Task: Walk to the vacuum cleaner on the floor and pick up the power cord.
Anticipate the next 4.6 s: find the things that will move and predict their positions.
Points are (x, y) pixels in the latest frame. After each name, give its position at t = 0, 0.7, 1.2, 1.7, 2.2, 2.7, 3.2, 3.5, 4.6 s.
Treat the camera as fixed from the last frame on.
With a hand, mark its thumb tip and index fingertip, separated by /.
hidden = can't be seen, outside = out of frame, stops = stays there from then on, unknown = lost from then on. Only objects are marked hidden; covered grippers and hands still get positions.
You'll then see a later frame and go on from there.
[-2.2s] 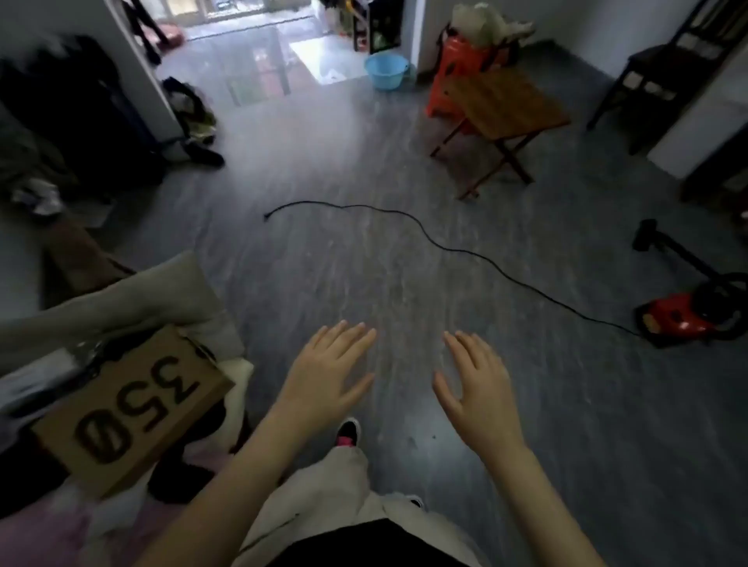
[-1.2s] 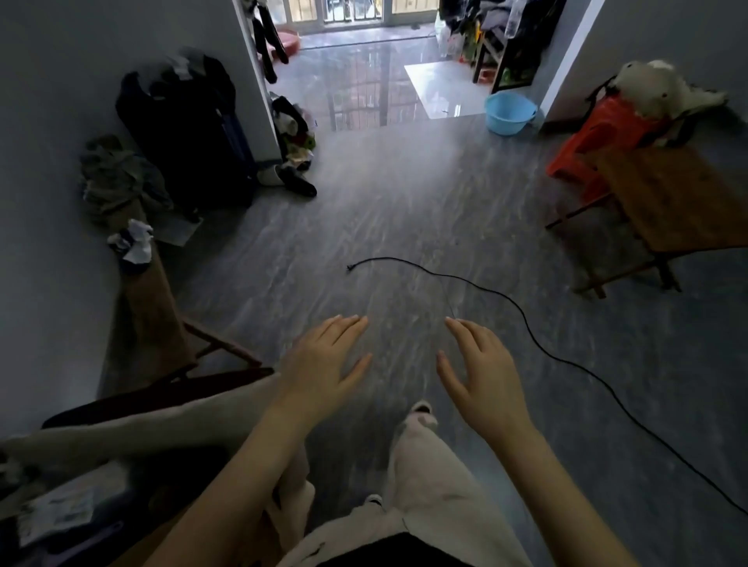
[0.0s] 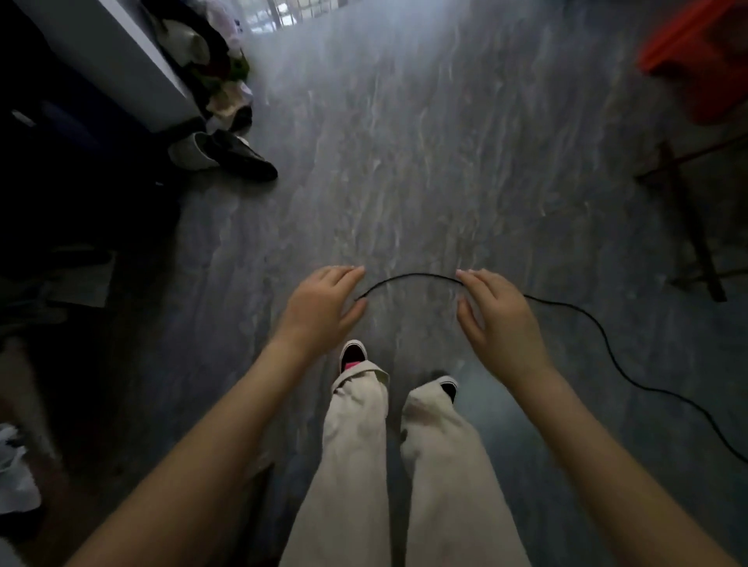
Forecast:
black power cord: (561, 304) (561, 304) (403, 269) (459, 229) outside outside outside outside outside
left hand: (363, 298)/(359, 272) (377, 290)/(371, 282) (379, 274)/(377, 275) (417, 225)/(419, 227) outside unknown
right hand: (464, 300)/(465, 273) (410, 280)/(406, 269) (418, 272)/(418, 272) (486, 248)/(484, 242) outside unknown

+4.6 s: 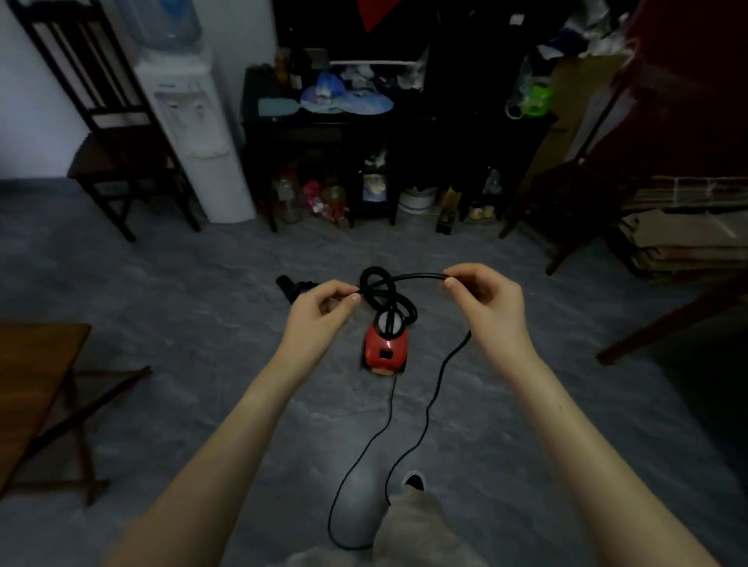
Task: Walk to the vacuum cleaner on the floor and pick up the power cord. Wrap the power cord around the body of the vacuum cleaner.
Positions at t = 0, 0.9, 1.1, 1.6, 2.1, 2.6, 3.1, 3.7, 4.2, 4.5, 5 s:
black power cord: (435, 392) (410, 325) (399, 362) (400, 377) (385, 387) (380, 386) (381, 385) (380, 372) (381, 367) (383, 375) (382, 376)
left hand: (357, 296)/(361, 297) (369, 252)/(372, 253) (370, 307)/(372, 305) (369, 350)/(372, 354) (367, 352)/(369, 357) (360, 351)/(363, 356) (363, 355)/(366, 359) (369, 363)/(373, 365) (369, 364)/(372, 368) (364, 356)/(368, 364) (360, 357)/(365, 356)
right hand: (450, 282)/(444, 274) (430, 258)/(427, 253) (414, 311)/(412, 308) (398, 359)/(397, 360) (392, 364)/(387, 367) (383, 371)/(379, 367) (384, 370)/(383, 365) (383, 376)/(379, 372) (385, 374)/(384, 366) (390, 370)/(388, 363) (387, 372)/(385, 369)

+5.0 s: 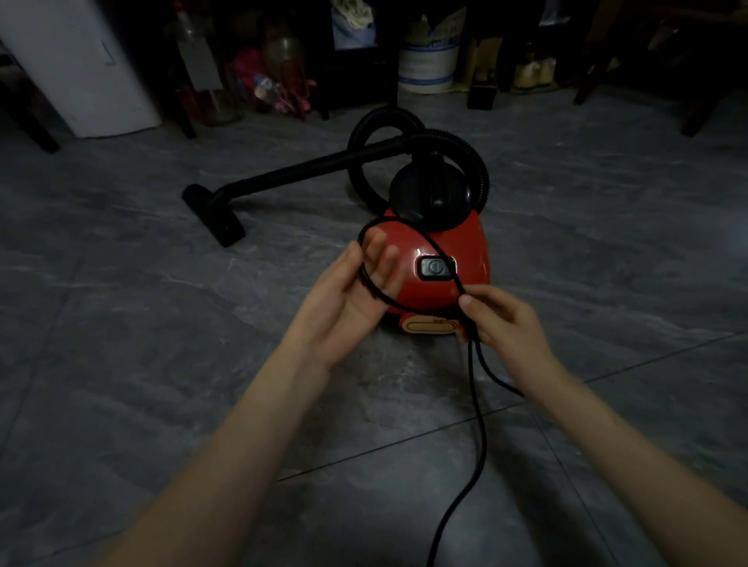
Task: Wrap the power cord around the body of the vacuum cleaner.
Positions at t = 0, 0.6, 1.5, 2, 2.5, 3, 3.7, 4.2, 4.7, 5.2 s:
black power cord: (450, 310) (424, 331) (432, 295) (444, 297) (413, 280) (425, 282) (415, 322) (409, 291) (411, 303) (422, 313)
left hand: (363, 243)/(384, 232) (334, 222)/(350, 210) (429, 273)/(462, 277) (453, 317)/(465, 300) (375, 264)/(386, 256) (391, 263)/(405, 253) (421, 296)/(430, 292) (370, 260)/(379, 257) (414, 285)/(435, 280) (426, 293)/(452, 301)
right hand: (462, 299)/(455, 290) (457, 344)/(455, 342) (463, 278)/(480, 266) (474, 278)/(485, 270) (483, 298)/(483, 289) (457, 335)/(439, 303) (437, 315)/(462, 291) (465, 347)/(456, 354) (473, 279)/(468, 270) (456, 290)/(453, 284)

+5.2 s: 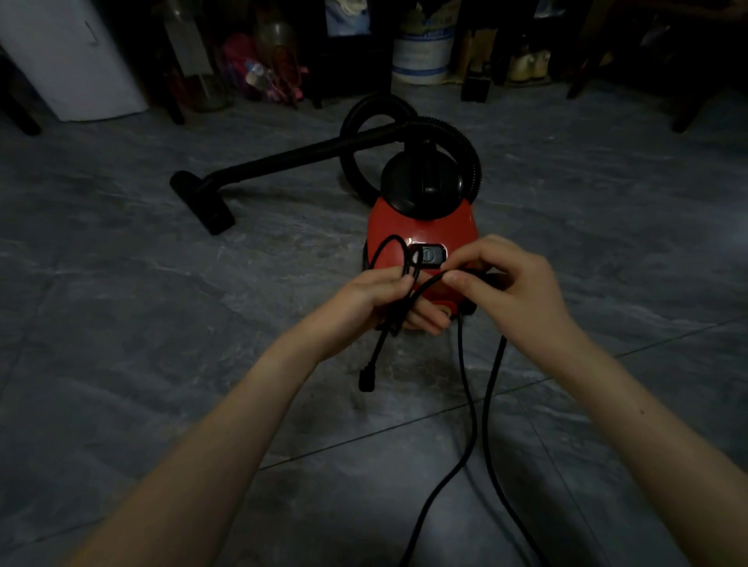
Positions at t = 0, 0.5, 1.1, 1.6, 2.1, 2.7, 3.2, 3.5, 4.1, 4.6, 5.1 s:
black power cord: (411, 298) (414, 287) (372, 263) (385, 285) (385, 293) (411, 297) (405, 274) (382, 275) (410, 312) (415, 335) (404, 305)
left hand: (415, 278)/(441, 287) (394, 259)/(399, 281) (369, 231)/(382, 258) (406, 254)/(422, 260) (397, 244)/(415, 234) (413, 283)/(429, 289) (399, 258)/(405, 265) (367, 245)/(375, 251) (437, 277)/(455, 295) (410, 252)/(414, 281) (386, 234)/(389, 264)
right hand: (446, 274)/(443, 269) (456, 293)/(460, 296) (454, 299)/(448, 282) (445, 325)/(430, 286) (462, 328)/(425, 286) (437, 284)/(456, 266) (457, 291)/(463, 301) (491, 275)/(475, 284) (478, 263)/(479, 276) (483, 289)/(480, 315) (482, 321)/(476, 338)

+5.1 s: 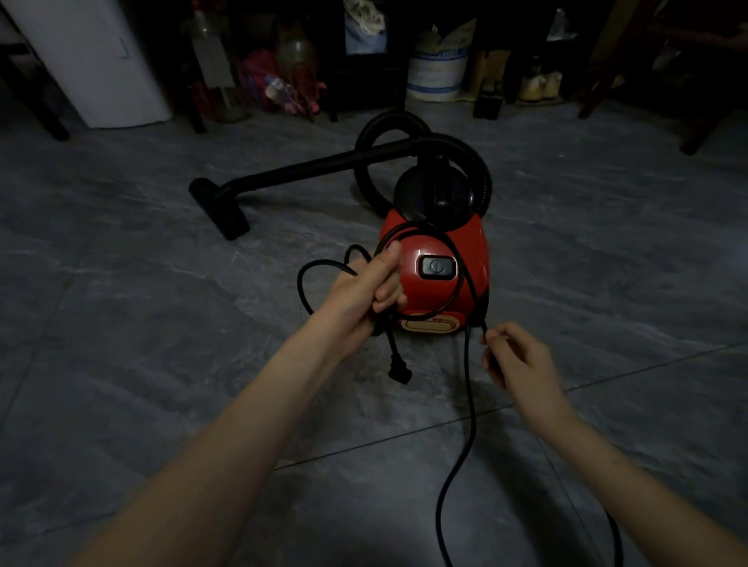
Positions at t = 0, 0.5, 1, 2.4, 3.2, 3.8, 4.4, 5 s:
black power cord: (415, 313) (433, 312) (445, 300) (444, 360) (438, 335) (437, 311) (435, 305) (412, 262)
left hand: (401, 244)/(401, 273) (439, 286)/(427, 314) (474, 330)/(437, 338) (461, 418)/(428, 402) (437, 339)/(414, 339) (423, 297)/(425, 295) (402, 284)/(407, 299) (362, 228)/(371, 243)
right hand: (490, 332)/(484, 349) (502, 290)/(479, 274) (471, 287)/(457, 276) (470, 380)/(411, 285) (472, 327)/(457, 297) (481, 297)/(471, 278) (489, 274)/(493, 273) (456, 341)/(447, 347)

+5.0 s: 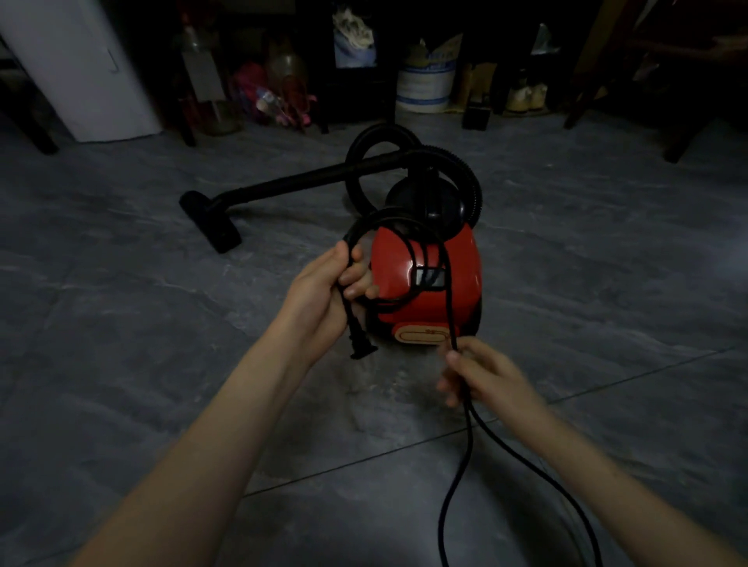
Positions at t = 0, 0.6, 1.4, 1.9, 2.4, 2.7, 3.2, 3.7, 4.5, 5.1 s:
black power cord: (403, 275) (381, 287) (425, 327) (436, 333) (417, 305) (416, 314) (420, 335) (411, 308) (379, 291) (385, 306)
left hand: (352, 243)/(361, 258) (344, 248)/(362, 263) (427, 294)/(448, 320) (424, 295)/(442, 319) (371, 257)/(399, 278) (369, 280)/(416, 298) (405, 279)/(435, 317) (368, 261)/(389, 275) (345, 254)/(357, 260) (382, 269)/(412, 270)
right hand: (449, 353)/(441, 359) (435, 359)/(449, 374) (469, 292)/(469, 284) (477, 298)/(457, 278) (491, 304)/(484, 317) (489, 304)/(477, 313) (489, 301)/(476, 308) (502, 308)/(496, 333) (455, 352)/(448, 334) (464, 323)/(444, 316)

